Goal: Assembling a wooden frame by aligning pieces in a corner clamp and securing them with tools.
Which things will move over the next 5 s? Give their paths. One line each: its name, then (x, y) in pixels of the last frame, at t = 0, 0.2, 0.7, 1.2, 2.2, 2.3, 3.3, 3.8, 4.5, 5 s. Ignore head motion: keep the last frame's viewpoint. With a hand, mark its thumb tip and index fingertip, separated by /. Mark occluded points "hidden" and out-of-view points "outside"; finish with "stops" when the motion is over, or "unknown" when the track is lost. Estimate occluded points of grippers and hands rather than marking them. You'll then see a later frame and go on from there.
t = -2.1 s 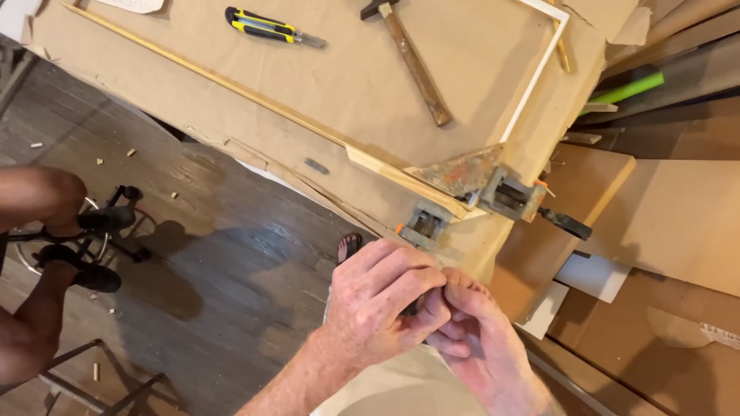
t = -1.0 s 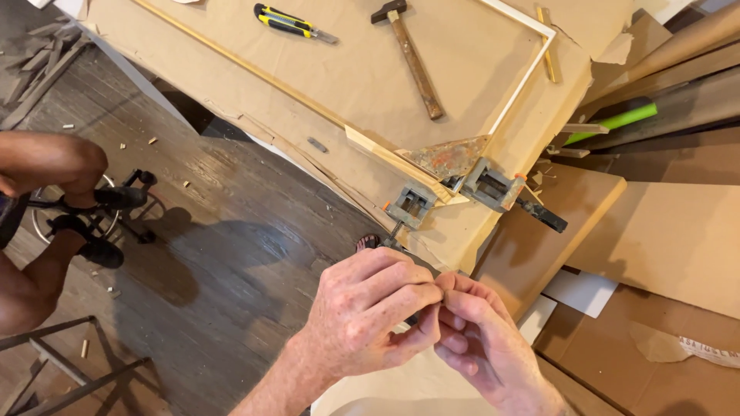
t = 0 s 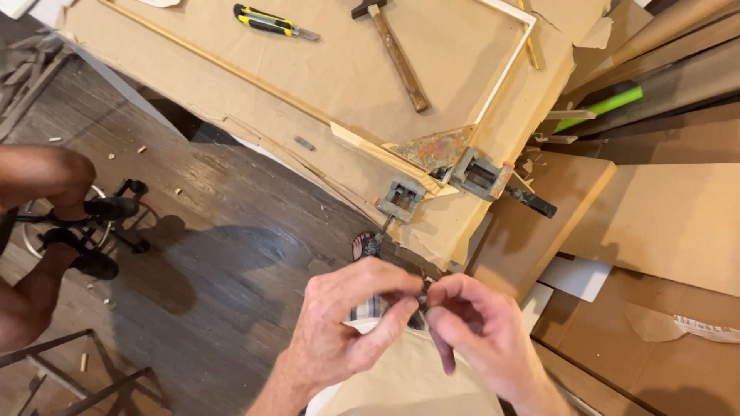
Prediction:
wooden-handled hammer: (395, 52) (395, 52) (395, 52) (395, 52) (395, 52) (395, 52) (395, 52) (406, 48) (474, 213) (469, 212)
small nail: (422, 300) (435, 296) (446, 217) (448, 192) (442, 178) (442, 178) hidden hidden hidden hidden
left hand: (412, 298)/(418, 287) (435, 294)/(437, 287) (444, 214)/(443, 211) (435, 178)/(435, 177) (432, 170)/(434, 177) (432, 170)/(434, 177) (428, 175)/(438, 177) (436, 188)/(440, 185) (438, 181)/(438, 180) (430, 179)/(434, 183)
right hand: (429, 311)/(428, 314) (436, 307)/(441, 299) (451, 227)/(451, 218) (462, 193)/(457, 180) (450, 185)/(448, 177) (450, 184)/(449, 176) (492, 102)/(495, 113) (407, 62)/(415, 65) (496, 286)/(491, 275) (493, 283)/(486, 270)

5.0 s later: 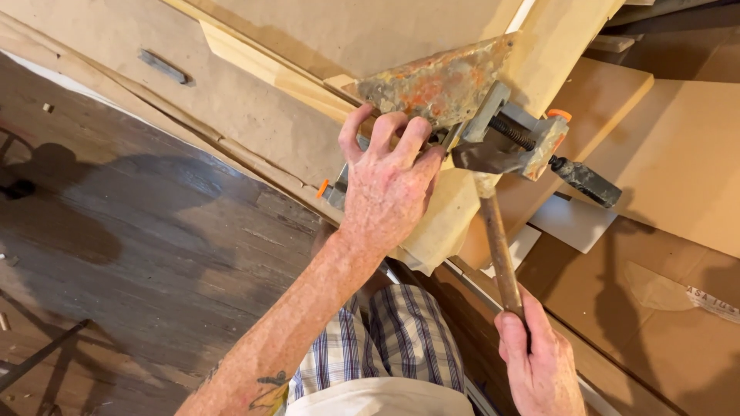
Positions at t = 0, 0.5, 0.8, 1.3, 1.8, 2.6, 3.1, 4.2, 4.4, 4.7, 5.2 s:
wooden-handled hammer: (495, 228) (502, 232) (491, 231) (592, 241) (514, 232) (501, 228) (627, 245) (542, 233) (519, 226) (618, 141) outside
left hand: (421, 149)/(428, 158) (423, 145)/(429, 156) (420, 148)/(427, 159) (445, 184)/(445, 81) (446, 179)/(449, 78) (441, 179)/(446, 81) (443, 180)/(448, 80) (444, 178)/(447, 81) (441, 181)/(450, 80) (444, 207)/(453, 132) (459, 217)/(452, 156)
right hand: (511, 317)/(496, 284) (512, 318)/(496, 282) (512, 319)/(498, 289) (556, 358)/(546, 315) (517, 322)/(506, 320) (519, 319)/(508, 310) (552, 349)/(534, 335) (524, 318)/(510, 316) (524, 315)/(506, 312) (614, 260)/(570, 259) outside

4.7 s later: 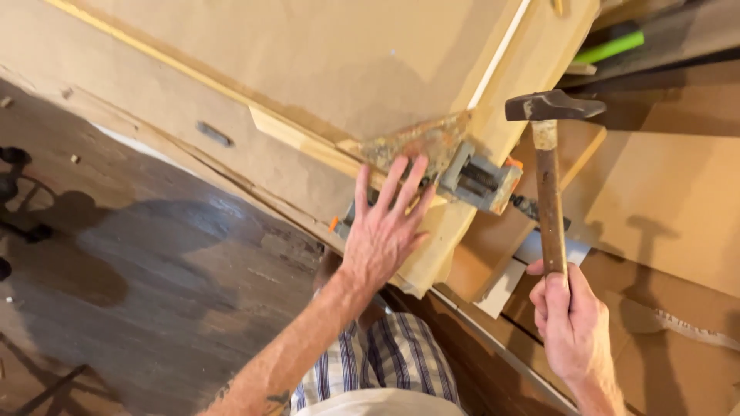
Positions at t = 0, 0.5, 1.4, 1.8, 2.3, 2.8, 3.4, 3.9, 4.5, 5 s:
wooden-handled hammer: (549, 185) outside (341, 1) stops
black clamp screw handle: (530, 208) (524, 209) (518, 210) (520, 204) (516, 198) (516, 208) (536, 228) stops
black clamp screw handle: hidden hidden (338, 274) (341, 277) (344, 277) (349, 287) (327, 297) (319, 306) (325, 296) hidden
left hand: (431, 238)/(434, 179) (442, 245)/(434, 197) (365, 272)/(348, 295) (364, 267)/(347, 294) (358, 278)/(347, 296) (364, 291)/(333, 307) (343, 304)/(322, 287) (313, 286)/(338, 313) (311, 306)/(323, 329) (399, 227)/(344, 173)
right hand: (557, 272)/(529, 275) (427, 21)/(435, 8) (505, 228)/(525, 222) (510, 215)/(533, 230) (524, 205)/(530, 212) (529, 214)/(530, 216) (538, 209)/(518, 241) (523, 232)/(533, 216) (536, 241)/(544, 228) (563, 230)/(557, 214)

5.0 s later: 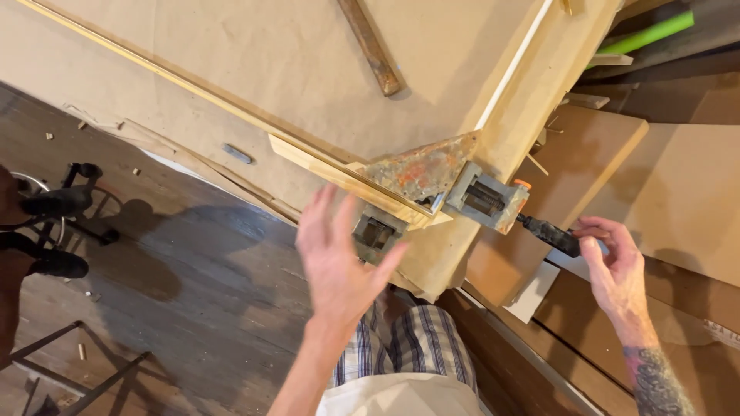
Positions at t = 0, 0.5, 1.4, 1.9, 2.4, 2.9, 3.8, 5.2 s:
yellow and black utility knife: outside outside outside outside outside outside outside (438, 290)
thin rectangular wooden frame: (202, 92) (202, 92) (202, 92) (202, 92) (184, 81) (186, 93) (181, 79) (195, 80)
paint-stained triangular plate: (425, 166) (438, 169) (437, 164) (415, 124) (400, 125) stops
left hand: (406, 243)/(354, 191) (427, 207)/(420, 142) (429, 199)/(421, 138) (405, 158)/(403, 102) (318, 161)/(324, 152) (337, 169)/(335, 166) (312, 152)/(322, 134) (383, 222)/(401, 217)
right hand: (586, 241)/(581, 224) (593, 237)/(583, 225) (582, 232)/(561, 235) (599, 197)/(595, 188) (523, 74)/(500, 56) (487, 125)/(479, 122) (480, 107)/(451, 98) (425, 233)/(433, 223)

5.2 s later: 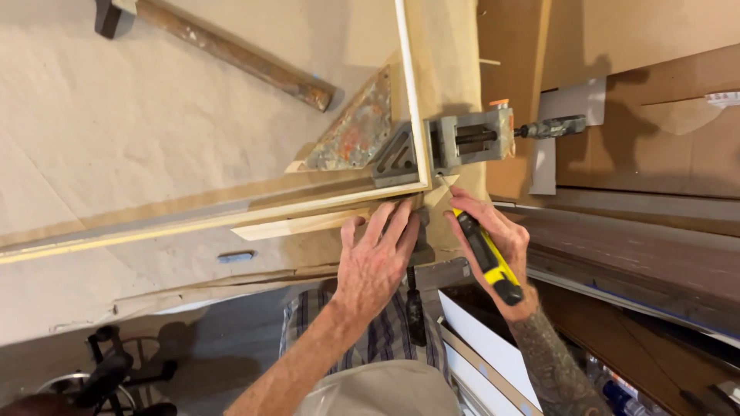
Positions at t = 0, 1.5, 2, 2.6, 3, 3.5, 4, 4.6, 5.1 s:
yellow and black utility knife: (483, 248) (572, 277) (531, 332) (68, 323) (65, 309) stops
thin rectangular wooden frame: (162, 229) (162, 229) (162, 229) (162, 229) (162, 229) (162, 221) (114, 235) outside hidden
left hand: (399, 231)/(412, 218) (474, 304)/(458, 279) (241, 409)/(254, 415) outside (114, 338)/(143, 308) (121, 239)/(142, 237) (80, 240)/(97, 229) outside unknown
right hand: (444, 217)/(445, 205) (520, 276)/(518, 263) (480, 349)/(475, 335) (89, 356)/(91, 307) outside outside outside unknown

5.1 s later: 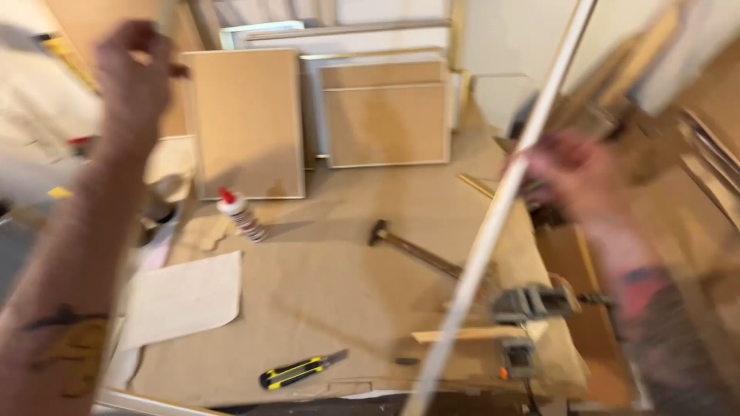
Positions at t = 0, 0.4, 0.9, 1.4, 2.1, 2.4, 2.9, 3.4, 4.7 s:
thin rectangular wooden frame: (491, 225) (428, 340) (380, 355) (362, 355) (349, 364) (362, 346) (395, 305) (387, 306) (412, 292)
paint-stained triangular plate: (480, 283) (480, 283) (480, 283) (480, 283) (480, 283) (480, 283) (493, 277) (523, 277) (523, 281)
right hand: (524, 158)/(523, 148) (387, 342)/(395, 332) (369, 334)/(362, 337) (366, 336)/(355, 346) (358, 335)/(355, 341) (481, 373)/(469, 371) (523, 261)/(521, 250) (512, 255)/(512, 248) (512, 207)/(511, 210)

